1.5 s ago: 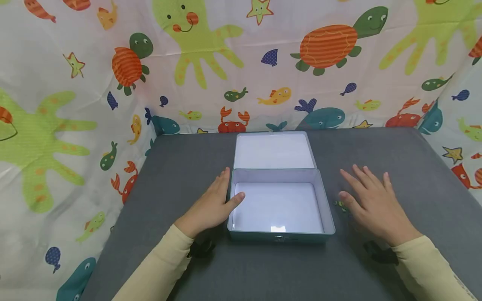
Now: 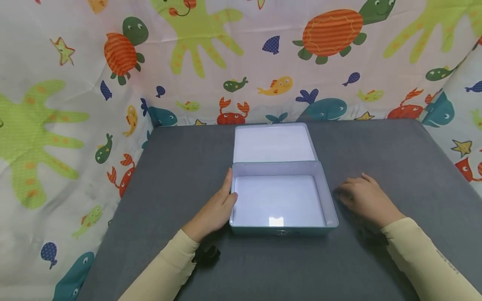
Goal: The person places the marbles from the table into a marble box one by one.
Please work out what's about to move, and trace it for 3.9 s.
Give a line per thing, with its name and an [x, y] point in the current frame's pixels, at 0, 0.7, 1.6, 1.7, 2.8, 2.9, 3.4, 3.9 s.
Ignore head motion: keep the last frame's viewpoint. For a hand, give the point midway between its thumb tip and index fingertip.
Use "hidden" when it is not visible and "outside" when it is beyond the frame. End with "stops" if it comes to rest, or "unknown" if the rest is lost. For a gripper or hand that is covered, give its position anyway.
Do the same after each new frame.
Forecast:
dark green glass marble: hidden [336, 174] [289, 158] [285, 160] [262, 185] [263, 187] [265, 194] [265, 196]
right hand: [338, 195] [337, 176] [290, 161] [286, 163] [263, 189] [264, 191] [268, 197] [268, 196]

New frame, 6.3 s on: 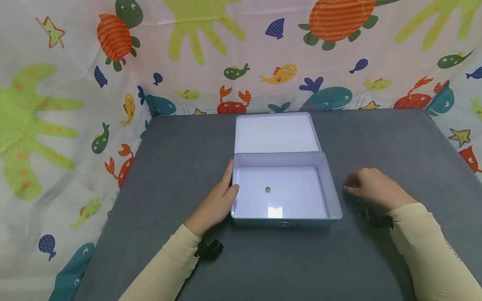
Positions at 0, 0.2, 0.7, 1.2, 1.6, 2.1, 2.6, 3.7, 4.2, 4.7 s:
yellow-green glass marble: hidden hidden hidden [343, 169] [332, 160] [317, 152] [295, 150] [268, 166] [267, 172] hidden
right hand: [346, 189] [345, 188] [344, 185] [343, 171] [333, 163] [318, 155] [297, 152] [271, 170] [270, 175] [271, 180]

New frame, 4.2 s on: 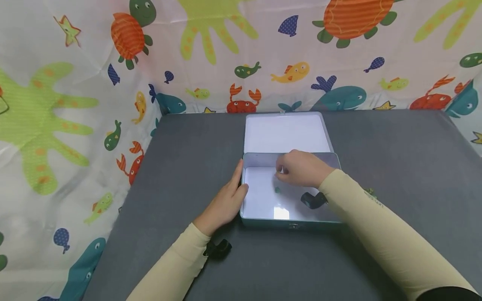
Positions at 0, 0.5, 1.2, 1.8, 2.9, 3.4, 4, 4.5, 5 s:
yellow-green glass marble: [278, 172] hidden hidden hidden [295, 199] stops
right hand: [280, 175] [281, 181] [279, 182] [281, 176] [317, 170] [343, 173] [356, 184] [367, 191] [364, 193]

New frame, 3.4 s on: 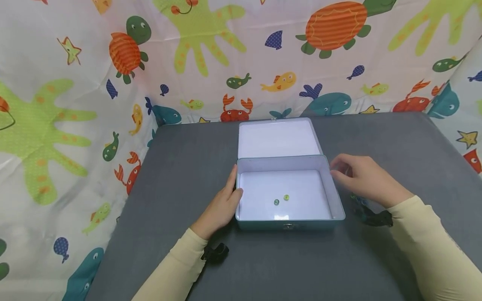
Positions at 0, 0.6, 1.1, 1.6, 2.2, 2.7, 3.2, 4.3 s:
yellow-green glass marble: hidden hidden hidden hidden hidden [346, 173] [336, 160] [287, 158]
right hand: [331, 173] [344, 183] [355, 189] [352, 191] [349, 186] [345, 174] [337, 161] [287, 159]

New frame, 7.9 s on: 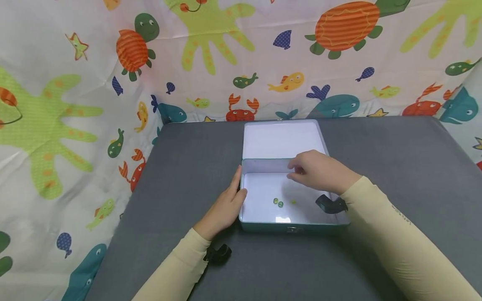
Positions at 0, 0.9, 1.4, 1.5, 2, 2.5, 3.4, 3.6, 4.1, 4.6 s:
yellow-green glass marble: [365, 194] [365, 194] [365, 194] [365, 194] [365, 194] [365, 194] [358, 178] [353, 173] [336, 163] [311, 159]
right hand: [290, 177] [328, 174] [347, 182] [352, 184] [364, 192] [364, 194] [356, 180] [352, 176] [335, 165] [311, 161]

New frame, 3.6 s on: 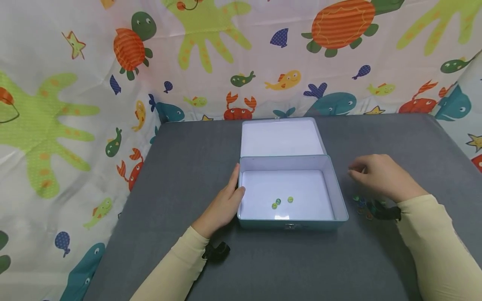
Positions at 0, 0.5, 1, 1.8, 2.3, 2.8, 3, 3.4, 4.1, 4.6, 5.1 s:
yellow-green glass marble: [349, 171] [333, 160] [308, 156] [275, 167] [271, 175] [273, 176] [273, 177] [274, 178] [275, 181] [280, 191] [280, 191]
right hand: [349, 173] [332, 163] [308, 159] [277, 171] [272, 177] [275, 177] [276, 179] [276, 180] [278, 180] [282, 173] [298, 166]

